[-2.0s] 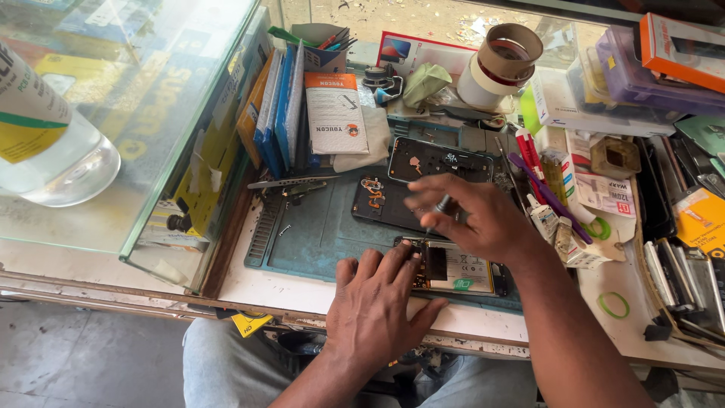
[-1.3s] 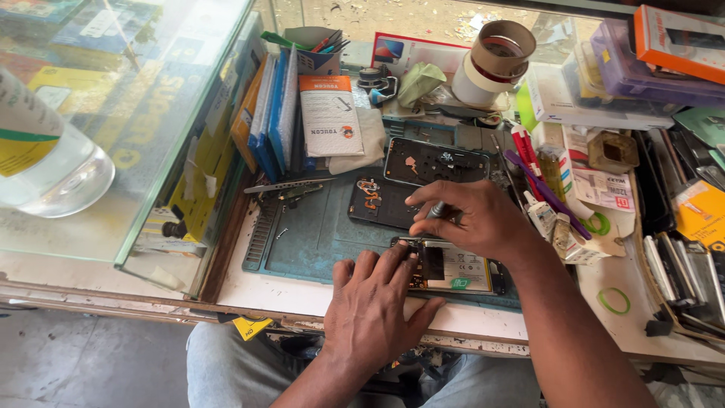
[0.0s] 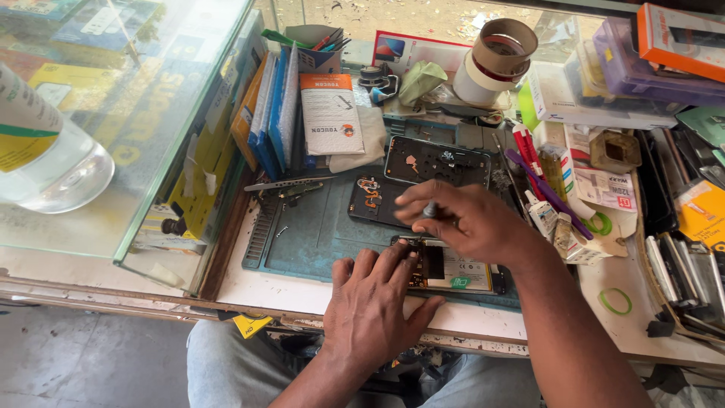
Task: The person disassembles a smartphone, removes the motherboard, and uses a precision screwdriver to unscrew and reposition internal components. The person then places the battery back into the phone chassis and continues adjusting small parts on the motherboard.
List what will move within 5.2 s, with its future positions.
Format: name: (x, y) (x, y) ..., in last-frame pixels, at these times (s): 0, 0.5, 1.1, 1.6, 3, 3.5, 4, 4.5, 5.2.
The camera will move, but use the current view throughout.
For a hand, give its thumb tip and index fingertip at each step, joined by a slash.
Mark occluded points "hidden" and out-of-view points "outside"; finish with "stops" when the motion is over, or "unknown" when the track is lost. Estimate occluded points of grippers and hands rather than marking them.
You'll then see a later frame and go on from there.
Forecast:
silver precision screwdriver: (428, 213) (429, 215) (437, 190) (438, 179) (420, 201) (418, 205) (417, 205) (408, 212) (406, 210)
left hand: (437, 305)/(409, 252) (439, 303)/(409, 252) (437, 304)/(408, 254) (436, 304)/(410, 250) (428, 297)/(406, 263) stops
right hand: (416, 227)/(403, 202) (413, 230)/(405, 199) (424, 202)/(425, 165) (429, 188)/(439, 155) (417, 212)/(410, 180) (415, 218)/(409, 189) (415, 218)/(410, 188) (404, 224)/(391, 192) (399, 221)/(386, 193)

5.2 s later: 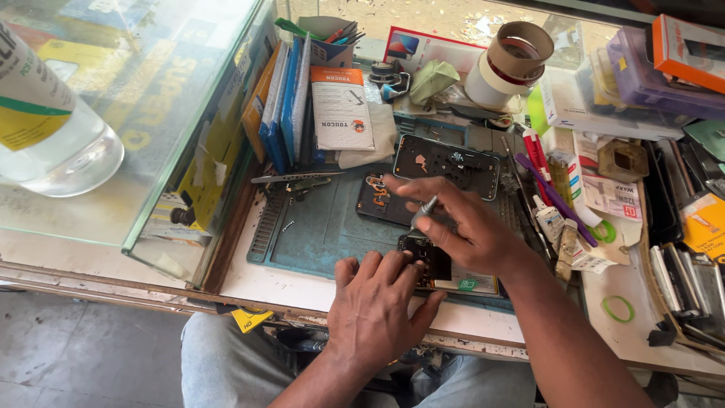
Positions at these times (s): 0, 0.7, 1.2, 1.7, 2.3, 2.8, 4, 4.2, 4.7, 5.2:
silver precision screwdriver: (424, 211) (426, 212) (425, 217) (425, 214) (424, 213) (423, 214) (455, 178) (454, 176) (453, 178) (452, 193)
left hand: (439, 298)/(418, 265) (443, 299)/(421, 265) (441, 299)/(422, 266) (441, 301)/(418, 267) (440, 299)/(419, 266) (441, 299)/(420, 267) (440, 298)/(420, 268) (440, 298)/(420, 268) (441, 300)/(417, 269) (427, 276)/(411, 246)
right hand: (415, 221)/(404, 193) (418, 226)/(409, 198) (413, 225)/(400, 202) (413, 224)/(402, 193) (412, 224)/(397, 190) (411, 228)/(402, 195) (438, 180)/(448, 155) (436, 179)/(447, 157) (437, 179)/(446, 159) (446, 188)/(450, 159)

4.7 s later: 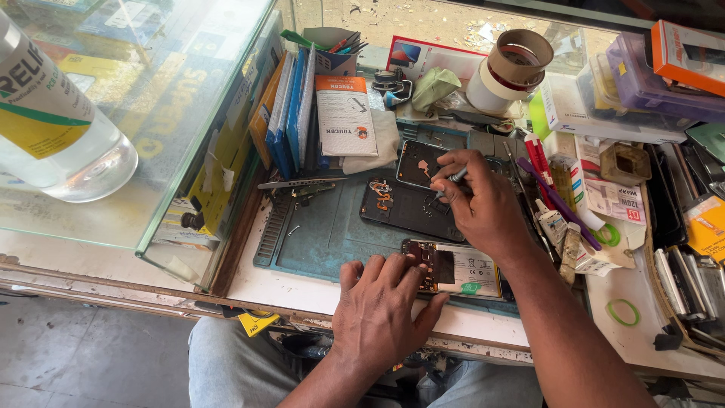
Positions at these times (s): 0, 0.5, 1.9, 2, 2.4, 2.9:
silver precision screwdriver: (453, 180) (451, 195) (433, 221) (434, 221) (421, 232) (413, 249)
left hand: (442, 300)/(419, 271) (428, 277)/(412, 247) (413, 265)/(410, 259) (416, 269)/(411, 254) (443, 361)/(423, 288) (448, 356)/(424, 281)
right hand: (437, 181)/(446, 162) (446, 190)/(450, 161) (424, 233)/(421, 196) (425, 232)/(421, 195) (411, 247)/(407, 210) (399, 270)/(393, 240)

